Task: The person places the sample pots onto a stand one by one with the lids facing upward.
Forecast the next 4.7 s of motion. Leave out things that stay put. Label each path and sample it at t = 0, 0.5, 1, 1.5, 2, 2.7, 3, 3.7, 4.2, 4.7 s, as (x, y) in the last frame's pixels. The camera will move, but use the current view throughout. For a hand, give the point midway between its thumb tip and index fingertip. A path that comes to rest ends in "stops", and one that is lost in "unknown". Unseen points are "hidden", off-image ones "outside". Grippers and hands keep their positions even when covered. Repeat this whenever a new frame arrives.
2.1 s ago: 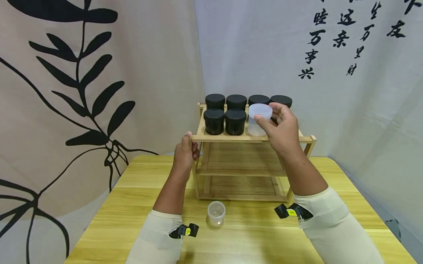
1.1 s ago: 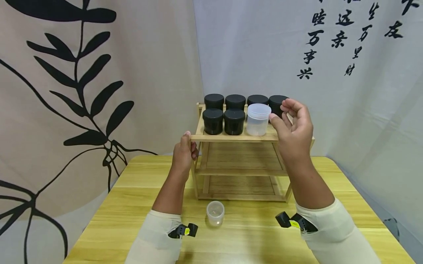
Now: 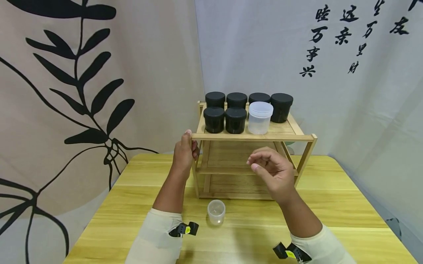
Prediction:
right hand: (249, 161) (245, 172) (243, 176) (246, 177) (244, 178) (237, 183) (232, 185) (220, 194) (215, 198) (211, 207)

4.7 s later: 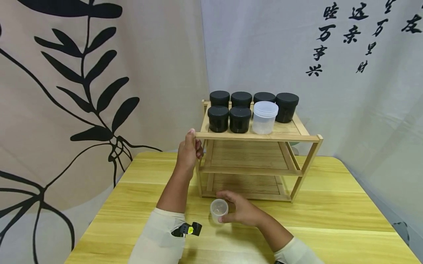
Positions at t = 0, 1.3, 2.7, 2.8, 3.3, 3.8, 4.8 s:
small clear sample pot: (219, 210) (220, 210) (226, 197) (227, 196) (233, 189) (240, 184) (261, 170)
right hand: (214, 206) (214, 207) (221, 195) (221, 193) (228, 186) (236, 179) (256, 165)

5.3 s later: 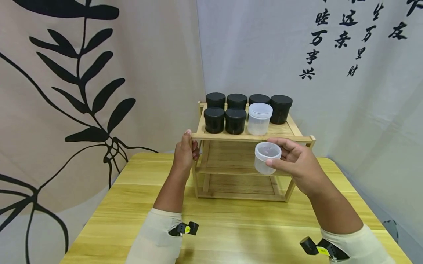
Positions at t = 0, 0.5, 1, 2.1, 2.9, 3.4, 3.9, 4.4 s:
small clear sample pot: (267, 158) (273, 149) (281, 132) (285, 120) stops
right hand: (262, 152) (268, 143) (276, 126) (281, 112) (279, 116) (278, 115) (283, 115) (286, 118)

